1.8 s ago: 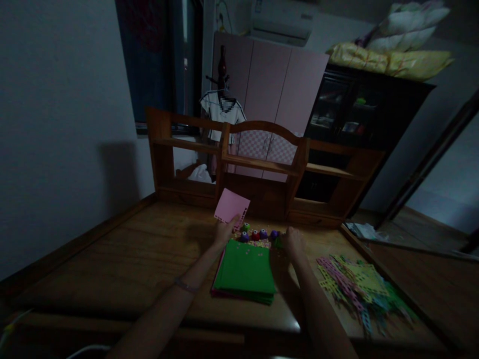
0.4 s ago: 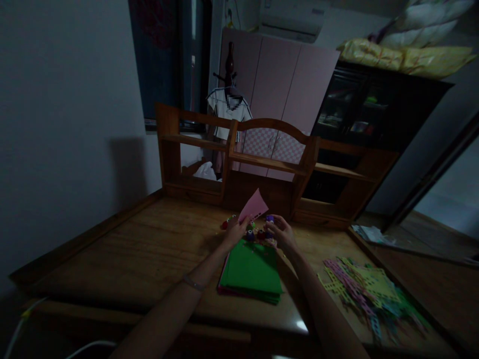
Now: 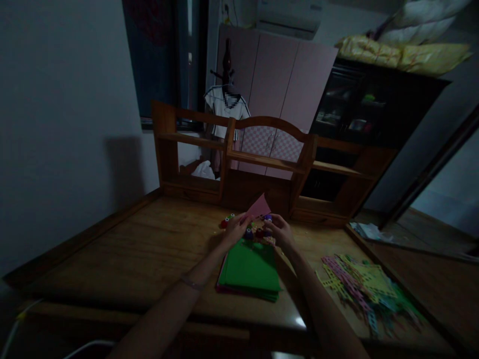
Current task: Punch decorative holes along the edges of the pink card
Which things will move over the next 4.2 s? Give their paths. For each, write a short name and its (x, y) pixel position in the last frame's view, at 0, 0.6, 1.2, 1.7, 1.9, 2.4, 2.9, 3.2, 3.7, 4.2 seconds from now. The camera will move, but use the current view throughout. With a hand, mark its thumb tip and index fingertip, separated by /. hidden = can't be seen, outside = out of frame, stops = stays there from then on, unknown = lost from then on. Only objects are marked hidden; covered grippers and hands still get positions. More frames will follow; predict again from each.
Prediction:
left hand: (253, 217)/(252, 220) (255, 221)/(257, 222) (255, 224)/(256, 221) (256, 227)/(255, 226) (256, 226)/(254, 227) (256, 226)/(256, 221) (256, 227)/(256, 220) (259, 227)/(260, 218) (254, 222)/(253, 230) (254, 222)/(253, 231)
right hand: (267, 222)/(268, 217) (266, 222)/(266, 222) (268, 222)/(264, 226) (268, 222)/(265, 227) (267, 222)/(265, 226) (268, 222)/(266, 226) stops

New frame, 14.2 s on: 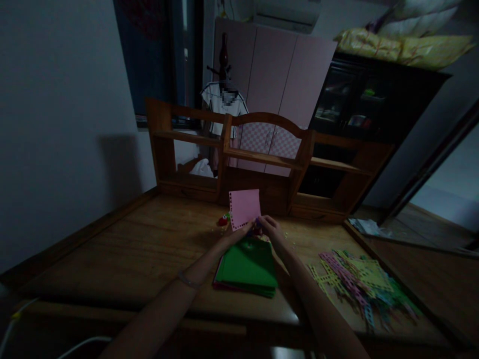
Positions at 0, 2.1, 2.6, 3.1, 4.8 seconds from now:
pink card: (245, 207) hidden hidden (247, 208) (253, 202)
purple craft punch: (258, 221) (273, 217) (270, 216) (260, 219) (263, 218)
right hand: (261, 218)/(258, 224) (282, 209)/(267, 219) (276, 212)/(267, 216) (263, 216)/(259, 215) (266, 217)/(261, 218)

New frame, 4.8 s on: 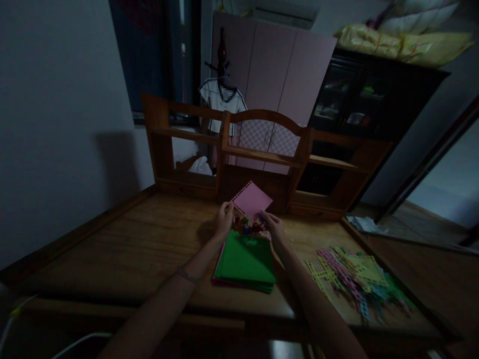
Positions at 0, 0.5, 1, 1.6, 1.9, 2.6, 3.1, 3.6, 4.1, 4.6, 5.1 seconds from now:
pink card: (251, 199) (252, 200) (253, 205) (260, 211) (260, 211) (259, 212) (260, 212) (260, 214) (263, 212) stops
right hand: (264, 214)/(259, 216) (264, 213)/(260, 215) (261, 215)/(257, 213) (269, 210)/(262, 212) (270, 210)/(261, 211) (270, 210)/(261, 211) (269, 210)/(261, 212) (270, 210)/(264, 212) (273, 209)/(268, 208) stops

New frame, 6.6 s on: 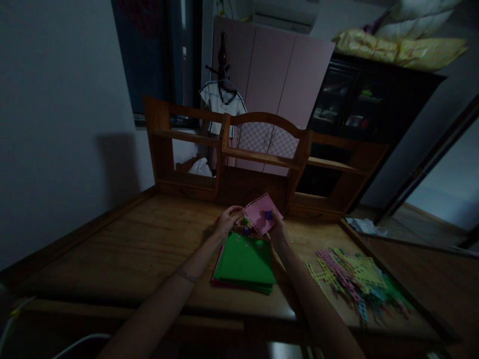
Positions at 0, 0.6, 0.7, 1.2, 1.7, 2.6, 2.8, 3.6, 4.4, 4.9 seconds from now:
left hand: (245, 212)/(243, 210) (245, 212)/(243, 209) (246, 212)/(242, 209) (244, 212)/(242, 209) (244, 213)/(242, 209) (243, 211)/(242, 209) (242, 210)/(241, 209) (242, 211)/(242, 209) (242, 210)/(241, 209) (252, 222)/(249, 227)

